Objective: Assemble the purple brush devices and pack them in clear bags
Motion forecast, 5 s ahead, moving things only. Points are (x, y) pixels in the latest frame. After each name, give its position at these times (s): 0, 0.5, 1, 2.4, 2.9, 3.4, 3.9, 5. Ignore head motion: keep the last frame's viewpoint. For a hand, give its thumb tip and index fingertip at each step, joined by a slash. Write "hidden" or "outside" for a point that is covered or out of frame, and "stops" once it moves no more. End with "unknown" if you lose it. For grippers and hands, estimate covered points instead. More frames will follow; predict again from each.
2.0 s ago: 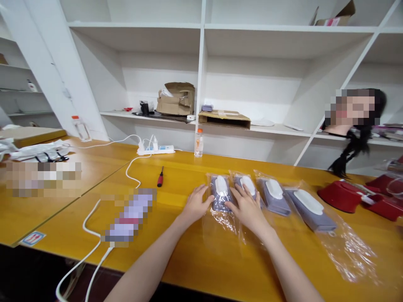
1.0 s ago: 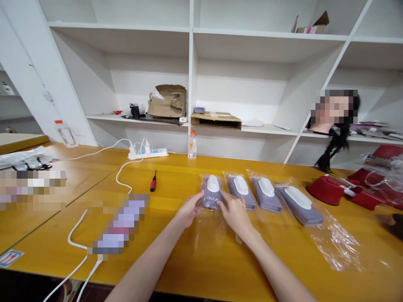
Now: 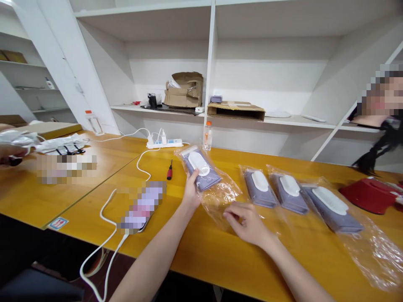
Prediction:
purple brush body: (200, 169) (195, 167) (199, 170) (213, 180) (213, 186) (257, 190) (249, 174) (238, 199)
clear plastic bag: (213, 185) (209, 183) (209, 185) (220, 185) (210, 174) (201, 178) (202, 182) (202, 174)
white oval brush pad: (199, 163) (193, 161) (197, 163) (215, 176) (214, 182) (255, 186) (251, 166) (240, 193)
translucent cap: hidden hidden hidden hidden hidden (228, 184) (229, 157) hidden
purple end cap: hidden hidden hidden hidden hidden (288, 198) (266, 194) (236, 219)
left hand: (198, 168)/(196, 163) (192, 167)/(189, 161) (197, 169)/(197, 164) (206, 175)/(203, 165) (198, 171)/(203, 166) (192, 174)/(193, 173) (197, 173)/(183, 164) unknown
right hand: (227, 213)/(224, 220) (233, 203)/(232, 208) (229, 198)/(229, 198) (230, 195)/(226, 198) (225, 202)/(222, 199) (280, 188)/(281, 188) (269, 181)/(267, 183) (258, 177)/(246, 187)

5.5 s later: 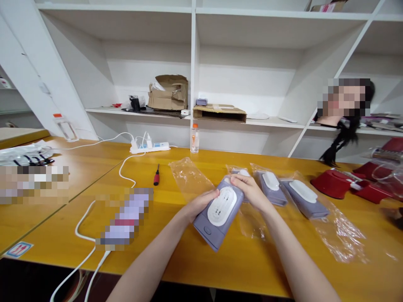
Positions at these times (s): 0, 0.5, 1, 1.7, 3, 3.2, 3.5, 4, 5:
purple brush body: (219, 212) (215, 206) (201, 188) (209, 202) (184, 179) (205, 200) (212, 218) (211, 220) (182, 185)
white oval brush pad: (222, 206) (213, 198) (206, 181) (224, 195) (207, 200) stops
translucent cap: hidden (241, 173) hidden hidden hidden hidden hidden hidden (213, 196)
small white roller: hidden (227, 176) (196, 162) (208, 172) (176, 155) (214, 170) hidden hidden (205, 178)
purple end cap: (208, 233) (205, 226) (205, 205) (210, 225) (189, 196) (200, 223) (201, 242) (198, 244) (186, 208)
left hand: (219, 191)/(226, 196) (211, 183)/(222, 193) (190, 173)/(201, 171) (205, 184)/(212, 185) (169, 166)/(187, 162) (199, 175)/(218, 182) (216, 198)/(224, 200) (215, 201)/(220, 198) (174, 167)/(187, 166)
right hand: (230, 180)/(224, 181) (245, 168)/(241, 167) (215, 188)/(211, 182) (216, 181)/(216, 185) (203, 180)/(203, 182) (224, 165)/(216, 168) (221, 180)/(218, 190) (220, 180)/(216, 190) (205, 173)/(204, 175)

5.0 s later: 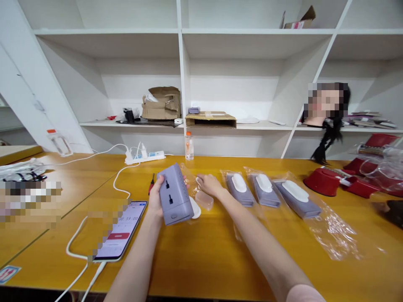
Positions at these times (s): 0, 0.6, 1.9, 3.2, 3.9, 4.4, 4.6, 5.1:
purple brush body: (174, 193) (190, 206) (198, 194) (200, 195) (161, 180) (171, 188) (175, 188) (175, 187)
small white roller: (199, 184) hidden hidden hidden (191, 190) stops
purple end cap: (179, 216) (189, 229) (206, 216) (205, 222) (209, 219) (209, 184) (207, 185) (205, 190)
left hand: (166, 176)/(179, 174) (191, 186)/(198, 188) (194, 188)/(194, 183) (196, 186)/(193, 178) (164, 175)/(169, 172) (180, 182)/(158, 176) (182, 182)/(164, 177) (191, 188)/(184, 178)
right hand: (199, 179)/(198, 181) (204, 176)/(200, 182) (203, 220)/(202, 213) (208, 207)/(198, 206) (199, 229)/(204, 212) (200, 188)/(212, 177) (197, 189)/(208, 179) (205, 179)/(206, 176)

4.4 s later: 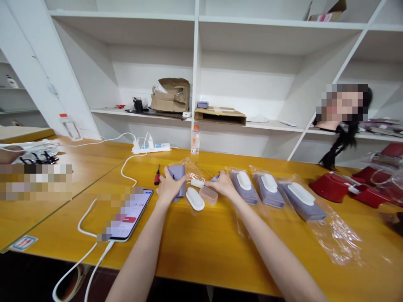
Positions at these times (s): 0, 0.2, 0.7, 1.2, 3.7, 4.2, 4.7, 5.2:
purple brush body: (244, 187) (244, 187) (244, 187) (244, 187) (263, 198) (214, 183) (205, 180) (203, 183)
clear plastic bag: (252, 210) (252, 210) (252, 210) (252, 210) (243, 205) (245, 193) stops
white oval brush pad: (244, 180) (244, 180) (244, 180) (244, 180) (270, 188) (217, 175) (208, 177) (203, 178)
translucent cap: hidden hidden hidden hidden (245, 174) (200, 163) (195, 160) (193, 160)
purple end cap: hidden hidden hidden hidden (279, 218) (226, 199) (215, 197) (211, 200)
left hand: (186, 174)/(165, 167) (188, 175)/(170, 169) (197, 182)/(190, 171) (235, 227)/(240, 206) (249, 215)/(244, 203) (205, 172)/(214, 171) (201, 172)/(205, 169) (192, 172)/(206, 168)
right hand: (206, 183)/(218, 173) (202, 183)/(213, 175) (211, 174)/(212, 171) (263, 236)/(255, 240) (273, 219)/(285, 203) (217, 206)/(237, 183) (206, 202)/(219, 181) (212, 199)/(213, 191)

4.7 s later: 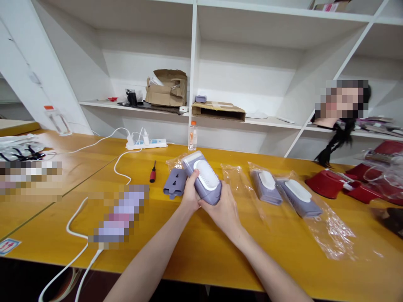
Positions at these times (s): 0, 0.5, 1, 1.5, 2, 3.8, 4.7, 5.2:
purple brush body: (203, 178) (201, 181) (208, 187) (208, 187) (217, 212) hidden (213, 209) (210, 200)
white oval brush pad: (206, 174) (202, 176) (208, 184) (210, 183) (225, 217) hidden (215, 203) (216, 194)
translucent cap: (192, 157) (190, 157) (199, 159) (201, 158) (232, 176) hidden hidden (246, 194)
small white roller: hidden (190, 159) (200, 162) (202, 160) hidden (233, 189) (236, 198) (236, 198)
purple end cap: (213, 195) (209, 199) (213, 208) (213, 208) (205, 232) hidden (210, 231) (211, 222)
left hand: (198, 169)/(203, 166) (190, 170)/(204, 166) (197, 176)/(213, 173) (200, 175)/(214, 172) (221, 198)/(224, 195) unknown
right hand: (203, 200)/(218, 179) (210, 198)/(211, 189) (211, 213)/(209, 202) (211, 211)/(207, 204) (238, 178)/(229, 168) (228, 179)/(222, 185) (234, 179)/(228, 181) (214, 179)/(214, 180)

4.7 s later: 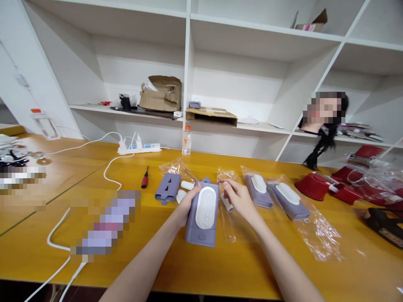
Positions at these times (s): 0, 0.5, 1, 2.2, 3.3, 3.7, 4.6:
purple brush body: (203, 214) (200, 205) (201, 206) (194, 194) (197, 197) (192, 189) (197, 195)
white oval brush pad: (206, 207) (206, 198) (204, 198) (235, 189) (244, 220) stops
purple end cap: (201, 237) (202, 227) (200, 230) (202, 213) (203, 220) (207, 206) (204, 217)
left hand: (201, 183)/(212, 191) (198, 183)/(202, 178) (197, 183)/(201, 181) (183, 179)/(196, 179) (179, 182)/(202, 178) (198, 184)/(189, 174) (200, 190)/(203, 178)
right hand: (225, 183)/(220, 185) (205, 183)/(206, 185) (206, 188)/(206, 192) (230, 179)/(230, 180) (202, 224)/(200, 217) (204, 208)/(207, 199) (200, 221)/(200, 213)

